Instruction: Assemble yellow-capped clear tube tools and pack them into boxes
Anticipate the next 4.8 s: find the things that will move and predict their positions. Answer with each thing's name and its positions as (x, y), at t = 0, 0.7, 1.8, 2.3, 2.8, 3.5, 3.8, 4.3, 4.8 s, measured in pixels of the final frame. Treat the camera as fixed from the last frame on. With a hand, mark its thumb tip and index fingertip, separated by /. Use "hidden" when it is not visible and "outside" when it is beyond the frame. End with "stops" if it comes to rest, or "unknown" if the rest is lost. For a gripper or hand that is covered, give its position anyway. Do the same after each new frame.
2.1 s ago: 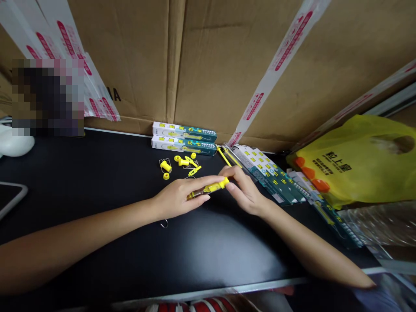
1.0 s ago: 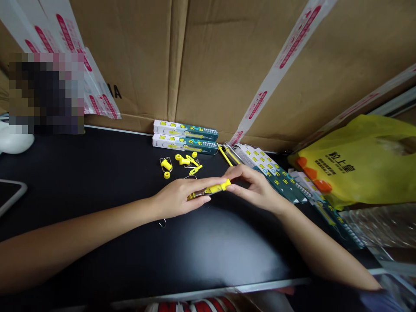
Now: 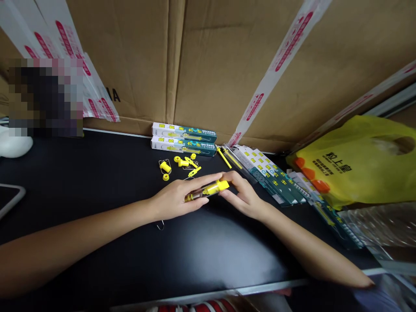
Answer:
yellow-capped clear tube spring scale: (192, 196) (190, 194) (190, 197) (191, 211) (188, 206) (176, 181) (176, 181) (177, 185) (178, 185)
metal wire handle loop: (188, 179) (188, 179) (188, 179) (188, 179) (188, 179) (188, 179) (190, 186) (196, 190) (202, 191)
small round yellow cap: hidden hidden hidden (184, 183) (184, 183) (184, 183) (186, 185) (194, 188) (201, 188)
left hand: (205, 200)/(219, 176) (206, 197)/(205, 188) (206, 200)/(205, 193) (211, 203)/(214, 200) (206, 194)/(210, 192) (186, 163)/(191, 162) (187, 163)/(190, 162) (189, 167)/(190, 167) (191, 168)/(193, 168)
right hand: (220, 192)/(220, 188) (218, 184)/(213, 180) (216, 186)/(213, 185) (209, 182)/(205, 175) (228, 181)/(220, 178) (206, 188)/(200, 176) (198, 196)/(191, 188) (200, 196)/(203, 195) (201, 192)/(199, 183)

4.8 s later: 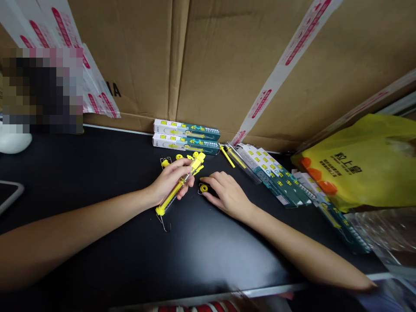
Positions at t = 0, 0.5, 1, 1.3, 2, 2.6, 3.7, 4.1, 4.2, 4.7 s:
yellow-capped clear tube spring scale: (180, 185) (181, 184) (181, 185) (181, 185) (183, 194) (181, 195) (180, 199) stops
metal wire handle loop: (205, 191) (205, 194) (205, 194) (203, 193) (209, 186) (212, 183) (207, 191) (207, 191) (207, 191) (200, 198)
small round yellow cap: (203, 188) (203, 189) (205, 175) stops
left hand: (193, 168)/(196, 167) (193, 168)/(197, 167) (193, 169)/(196, 168) (194, 168)/(197, 167) (202, 183)/(203, 177) (201, 182)/(200, 179) (203, 192)/(197, 190) (205, 189)/(199, 189) (205, 189)/(199, 189) (208, 186)/(199, 189)
right hand: (204, 192)/(201, 182) (207, 193)/(200, 184) (206, 181)/(205, 174) (205, 200)/(203, 192) (209, 179)/(210, 182) (212, 184)/(212, 188) (206, 186)/(209, 189) (206, 188)/(208, 193) (206, 187)/(207, 192) (202, 195)/(204, 200)

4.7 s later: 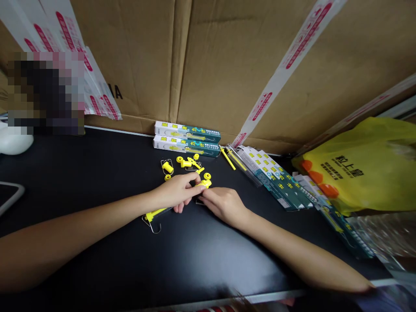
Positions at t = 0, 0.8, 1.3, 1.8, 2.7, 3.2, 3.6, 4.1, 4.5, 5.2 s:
metal wire handle loop: (201, 200) (207, 193) (208, 193) (208, 193) (208, 193) (208, 193) (204, 194) (205, 196) (205, 196) (209, 195)
right hand: (203, 197)/(205, 202) (208, 190)/(213, 197) (208, 194)/(210, 200) (210, 189)/(210, 193) (209, 195)/(202, 193) (210, 192)/(206, 189) (206, 195)/(203, 195) (207, 195)/(203, 194) (208, 193)/(202, 193) (205, 192)/(204, 190)

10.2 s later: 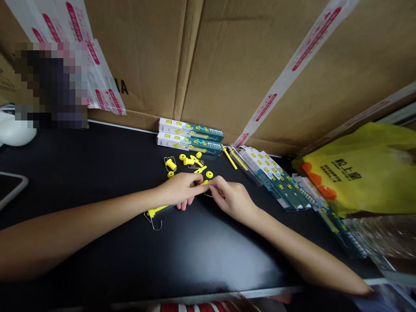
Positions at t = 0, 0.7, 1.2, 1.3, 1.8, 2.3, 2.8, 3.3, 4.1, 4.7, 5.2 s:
metal wire handle loop: (209, 192) (217, 184) (220, 184) (220, 184) (220, 186) (218, 186) (219, 183) (214, 187) (216, 187) (213, 193) (212, 188)
left hand: (212, 187)/(201, 193) (211, 181)/(201, 190) (209, 180)/(202, 188) (208, 181)/(201, 188) (209, 181)/(203, 187) (210, 180)/(202, 185) (207, 179)/(201, 188) (205, 177)/(202, 190) (207, 181)/(201, 191) (205, 179)/(205, 193) (208, 195)/(203, 191)
right hand: (212, 189)/(211, 191) (207, 186)/(218, 185) (209, 186)/(219, 185) (210, 187)/(219, 186) (210, 188)/(217, 186) (210, 188)/(214, 186) (210, 188)/(216, 185) (206, 194)/(205, 177) (206, 193)/(206, 185) (211, 185)/(205, 183) (212, 189)/(208, 180)

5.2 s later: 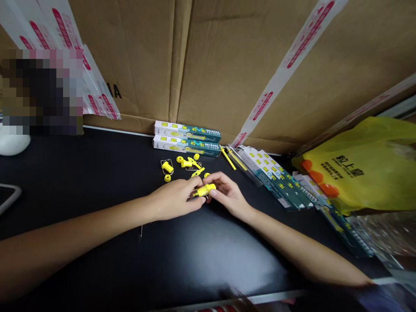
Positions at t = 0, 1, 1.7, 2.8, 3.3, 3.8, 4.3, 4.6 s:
yellow-capped clear tube spring scale: (179, 198) (182, 195) (186, 205) (221, 173) (221, 183) (224, 184) (220, 176) (221, 177)
metal wire handle loop: (210, 191) (208, 180) (214, 191) (230, 153) (231, 153) (232, 154) (235, 158) (234, 172)
left hand: (205, 199)/(201, 195) (203, 199)/(199, 192) (211, 189)/(206, 202) (204, 189)/(211, 203) (213, 208)/(210, 213) (213, 212)/(211, 219) (210, 198)/(202, 210) (213, 201)/(203, 209)
right hand: (209, 192)/(205, 183) (211, 193)/(208, 191) (211, 206)/(209, 187) (242, 157)/(228, 156) (236, 159)/(224, 167) (238, 159)/(231, 167) (231, 167)/(225, 164) (230, 164)/(227, 167)

